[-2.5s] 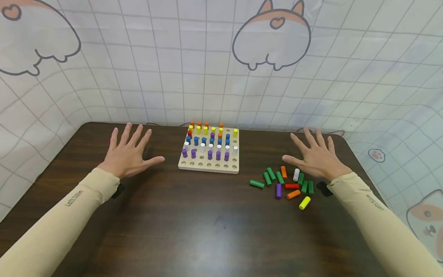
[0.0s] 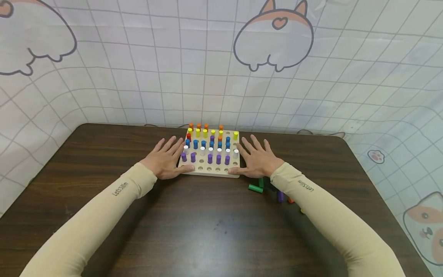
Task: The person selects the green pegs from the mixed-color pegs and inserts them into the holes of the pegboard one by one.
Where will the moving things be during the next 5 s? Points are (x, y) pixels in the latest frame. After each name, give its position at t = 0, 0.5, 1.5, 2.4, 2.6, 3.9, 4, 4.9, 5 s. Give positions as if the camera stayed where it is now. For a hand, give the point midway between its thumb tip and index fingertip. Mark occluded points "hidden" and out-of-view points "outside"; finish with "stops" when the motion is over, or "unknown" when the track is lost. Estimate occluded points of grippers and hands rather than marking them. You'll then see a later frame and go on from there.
wooden pegboard with colored pegs: (210, 153) (210, 156) (209, 165) (210, 180) stops
left hand: (189, 153) (189, 158) (188, 170) (187, 188) (185, 188) (179, 158) (180, 160) (181, 165) (181, 165)

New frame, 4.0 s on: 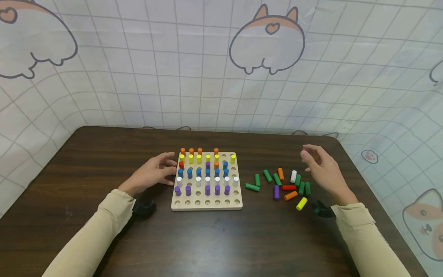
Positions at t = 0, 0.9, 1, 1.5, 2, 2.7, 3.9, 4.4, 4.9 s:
green peg: (307, 188) (307, 188) (307, 188) (307, 190) (308, 189) (309, 183) (302, 168) (289, 168) (274, 171)
right hand: (298, 150) (303, 175) (302, 178) (302, 183) (303, 184) (304, 177) (298, 165) (288, 164) (274, 166)

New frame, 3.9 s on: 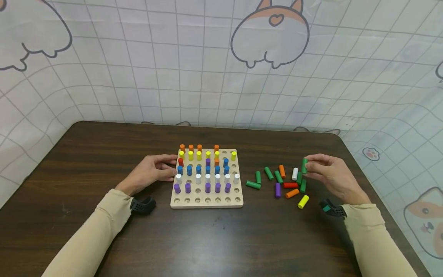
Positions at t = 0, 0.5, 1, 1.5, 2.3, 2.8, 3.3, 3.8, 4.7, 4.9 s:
green peg: (305, 166) (292, 166) (277, 169) (260, 173) (236, 173) (215, 176) (198, 182) (188, 187) (177, 194) (176, 196)
right hand: (300, 162) (290, 162) (276, 163) (258, 168) (236, 168) (214, 172) (198, 177) (188, 183) (177, 193) (176, 195)

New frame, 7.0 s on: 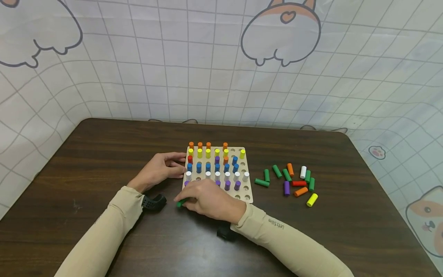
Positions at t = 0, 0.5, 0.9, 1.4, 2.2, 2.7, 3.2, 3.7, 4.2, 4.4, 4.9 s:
green peg: (181, 203) (182, 196) (185, 194) stops
right hand: (180, 201) (181, 195) (184, 192) (189, 190) (229, 167) (248, 163) (254, 165) (254, 172) (254, 175) (253, 177) (252, 181)

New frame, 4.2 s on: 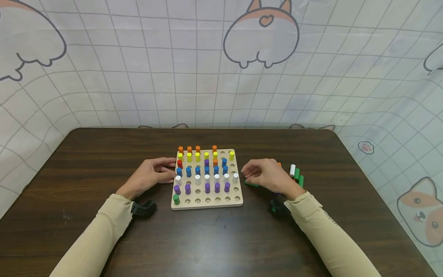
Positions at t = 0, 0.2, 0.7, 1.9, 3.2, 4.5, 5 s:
green peg: (252, 184) (251, 184) (248, 185) (246, 185) (241, 180) (220, 178) (205, 182)
right hand: (243, 176) (243, 177) (242, 182) (243, 184) (238, 180) (219, 179) (204, 182)

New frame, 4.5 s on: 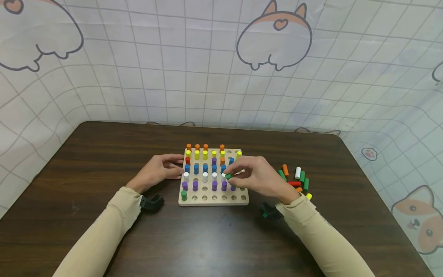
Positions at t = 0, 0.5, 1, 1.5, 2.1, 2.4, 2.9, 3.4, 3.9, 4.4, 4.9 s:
green peg: (229, 176) (214, 179) (205, 183) (200, 188) (193, 195) stops
right hand: (227, 177) (213, 180) (204, 185) (199, 188) (193, 194) (191, 194) (192, 193) (194, 192) (196, 189) (207, 178) (224, 168)

